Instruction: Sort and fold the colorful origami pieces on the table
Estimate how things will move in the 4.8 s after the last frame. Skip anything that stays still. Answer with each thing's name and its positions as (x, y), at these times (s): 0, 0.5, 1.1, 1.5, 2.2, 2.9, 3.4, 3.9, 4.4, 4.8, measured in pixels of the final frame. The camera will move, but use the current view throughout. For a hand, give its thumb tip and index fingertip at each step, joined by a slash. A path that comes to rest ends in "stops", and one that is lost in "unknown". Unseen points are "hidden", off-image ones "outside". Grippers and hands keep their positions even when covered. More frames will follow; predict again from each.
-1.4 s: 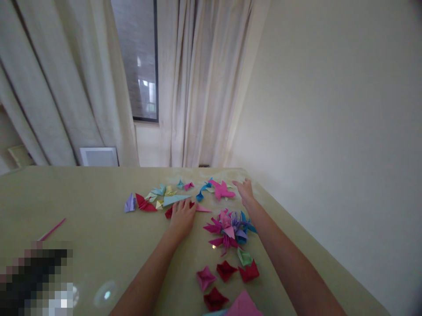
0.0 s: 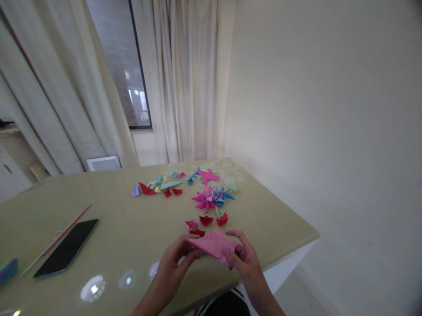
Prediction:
pink paper airplane: (216, 246) (215, 246) (212, 244) (212, 247) (217, 248) hidden hidden (219, 254) (206, 262) (207, 261)
stack of paper airplanes: (213, 239) (213, 239) (214, 246) (214, 248) (217, 245) (219, 251) (215, 252) (218, 254) (207, 265) (208, 264)
red origami flower: (167, 193) (167, 193) (167, 193) (167, 193) (167, 193) (167, 193) (167, 193) (167, 193) (171, 201) (174, 209)
red origami flower: (177, 191) (177, 191) (177, 191) (177, 191) (177, 191) (177, 191) (177, 191) (177, 191) (179, 192) (183, 202)
left hand: (199, 252)/(201, 239) (199, 249)/(199, 250) (195, 255)/(200, 245) (197, 255)/(201, 244) (193, 260)/(205, 246) (200, 266)/(212, 250) (202, 273)/(213, 247) (208, 264)/(219, 244) (176, 195)/(178, 186) (181, 205)/(181, 202)
right hand: (225, 248)/(225, 236) (222, 251)/(225, 251) (218, 246)/(215, 228) (218, 251)/(216, 226) (216, 247)/(216, 234) (217, 238)/(213, 234) (217, 237)/(212, 234) (215, 251)/(213, 241) (213, 253)/(210, 254) (214, 250)/(208, 243)

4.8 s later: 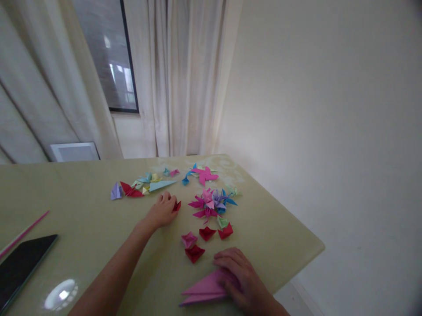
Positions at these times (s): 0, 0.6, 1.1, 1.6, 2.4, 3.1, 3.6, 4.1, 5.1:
pink paper airplane: (210, 286) (218, 281) stops
light blue paper airplane: (160, 185) (160, 185) (160, 185) (160, 185) (160, 185) (160, 185) (160, 185) (166, 191) (220, 198)
red origami flower: (194, 253) (194, 253) (208, 250) (212, 250) stops
red origami flower: (226, 232) (225, 232) (226, 232) (233, 236) stops
red origami flower: (169, 221) (174, 235) (181, 237) (188, 239) stops
red origami flower: (177, 206) (179, 232) (190, 235) (201, 238) stops
pink origami flower: (189, 240) (189, 240) (205, 234) (212, 233) stops
blue origami flower: (185, 181) (185, 181) (185, 181) (186, 181) (192, 226) stops
magenta origami flower: (174, 173) (174, 173) (174, 173) (174, 173) (174, 173) (184, 172) (199, 225) stops
left hand: (175, 210)/(174, 206) (181, 221)/(181, 221) (212, 258)/(211, 225) (186, 186)/(189, 180) (179, 188)/(180, 189) (186, 175)/(186, 175) (177, 193)/(179, 194) (157, 194)/(162, 190) (220, 209)/(219, 197)
right hand: (220, 277)/(213, 267) (224, 236)/(222, 223) (222, 237)/(221, 221) (222, 232)/(223, 219) (223, 233)/(223, 220) (225, 232)/(224, 220) (226, 231)/(224, 219) (228, 229)/(226, 218) (221, 207)/(220, 199)

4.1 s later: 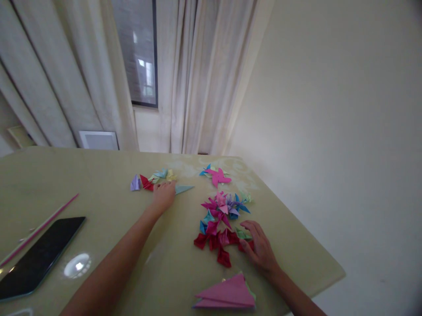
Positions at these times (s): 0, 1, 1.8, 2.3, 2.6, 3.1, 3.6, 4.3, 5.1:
stack of paper airplanes: (228, 296) (228, 296) (228, 296) (228, 296) (228, 296) (221, 297) (223, 266) stops
light blue paper airplane: (181, 189) (245, 207) (235, 286) (230, 276) (230, 276) (224, 286) (230, 282) stops
yellow origami flower: (159, 188) (159, 188) (159, 188) (163, 186) (169, 187) (182, 190) (203, 193) (260, 222) (254, 227)
red origami crane: (146, 183) (146, 183) (146, 183) (146, 183) (146, 183) (146, 183) (146, 183) (148, 184) (181, 182)
lavender origami crane: (135, 183) (135, 183) (135, 183) (135, 183) (135, 183) (135, 183) (135, 183) (135, 177) (155, 187)
left hand: (172, 191)/(177, 187) (244, 220)/(240, 206) (203, 201)/(204, 200) (162, 191)/(164, 189) (164, 189)/(166, 189) (173, 180)/(172, 182) (206, 189)/(203, 190) (155, 186)/(145, 173) (183, 188)/(179, 184)
right hand: (241, 237)/(240, 226) (242, 216)/(241, 207) (243, 267)/(242, 258) (240, 270)/(240, 259) (225, 286)/(228, 274) (244, 298)/(234, 289) (237, 260)/(234, 243) (257, 224)/(263, 219) (253, 227)/(257, 230)

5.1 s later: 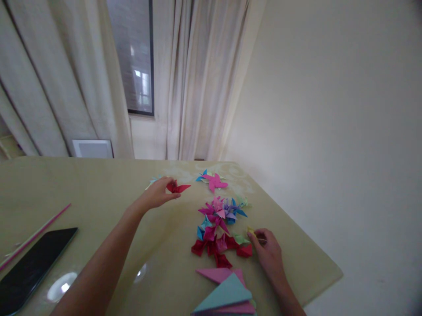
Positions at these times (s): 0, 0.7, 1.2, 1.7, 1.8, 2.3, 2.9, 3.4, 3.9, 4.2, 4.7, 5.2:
red origami crane: (177, 188) (186, 189) (200, 199) (201, 196) (200, 200) (201, 207) stops
lavender origami crane: (152, 195) (175, 206) (176, 205) (177, 203) (176, 204) (196, 200) (226, 202) stops
pale yellow origami flower: hidden hidden hidden hidden (171, 182) (171, 182) (167, 181) (186, 186) (204, 194) (218, 218) (206, 252) (206, 252)
pale green origami flower: hidden (153, 185) (153, 185) (153, 185) (153, 185) (153, 185) (153, 185) (153, 185) (153, 187) (153, 188) (199, 190) (226, 209)
left hand: (180, 194)/(175, 190) (192, 198)/(187, 193) (208, 213)/(209, 203) (180, 207)/(180, 199) (176, 210)/(177, 204) (204, 201)/(199, 199) (170, 192)/(171, 186) (188, 188)/(185, 182) (181, 183)/(179, 175) (154, 192)/(154, 186) (196, 187)/(199, 182) (177, 181)/(172, 174)
right hand: (250, 231)/(254, 234) (255, 228)/(256, 225) (207, 199)/(200, 193) (204, 195)/(203, 196) (202, 197)/(201, 198) (199, 195)/(197, 195) (235, 184)/(233, 184) (219, 184)/(218, 183) (214, 193)/(211, 196) (227, 201)/(227, 208) (209, 192)/(203, 183) (235, 190)/(228, 192)

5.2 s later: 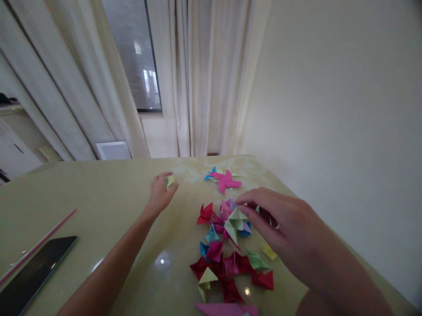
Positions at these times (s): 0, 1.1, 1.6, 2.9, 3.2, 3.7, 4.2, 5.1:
stack of paper airplanes: (227, 311) (227, 311) (227, 311) (227, 311) outside outside outside (162, 271)
light blue paper airplane: outside outside outside outside outside outside outside (160, 263)
pale green origami flower: (235, 223) (249, 289) (249, 289) (249, 289) (249, 289) (249, 289) hidden hidden
pale yellow origami flower: (170, 181) (228, 212) (230, 249) stops
light blue origami crane: hidden (179, 190) (207, 210) (254, 206) stops
left hand: (178, 182)/(174, 174) (193, 200)/(195, 193) (211, 215)/(209, 179) (206, 245)/(208, 235) outside/(221, 295) outside/(230, 295) outside/(220, 303) (166, 271)/(165, 261)
right hand: (241, 204)/(232, 206) (242, 213)/(229, 210) (218, 218)/(210, 209) (278, 212)/(272, 214) (280, 212)/(272, 213) (289, 232)/(277, 225) (250, 263)/(251, 241) (243, 265)/(240, 246)

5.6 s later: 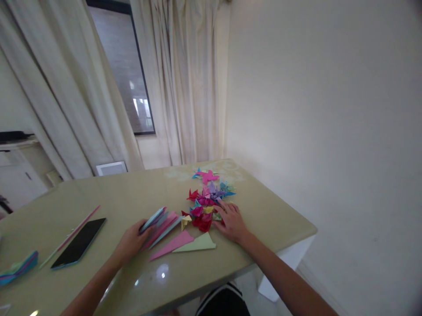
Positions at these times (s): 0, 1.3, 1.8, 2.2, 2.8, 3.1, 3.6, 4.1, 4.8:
pink paper pinwheel: (208, 176) (197, 170) (187, 180) (187, 181) (187, 181) (178, 180) (168, 183) stops
stack of paper airplanes: (160, 228) hidden (173, 229) (184, 220) (200, 217) (209, 222) (198, 226) (193, 211) (194, 214)
magenta origami flower: hidden hidden hidden hidden hidden hidden (145, 207) (135, 203) (135, 203)
red origami crane: (194, 195) (194, 195) (186, 203) hidden hidden hidden hidden hidden hidden
lavender origami crane: (213, 189) (193, 176) hidden hidden hidden hidden hidden hidden hidden
pale yellow origami flower: (185, 220) hidden hidden (201, 203) (205, 199) (207, 202) hidden hidden hidden
right hand: (213, 222)/(213, 207) (192, 184)/(194, 175) (200, 188)/(198, 179) (209, 213)/(206, 196) (211, 186)/(217, 175) (189, 188)/(190, 181) (196, 201)/(196, 188) (205, 213)/(207, 200) (195, 177)/(201, 173)

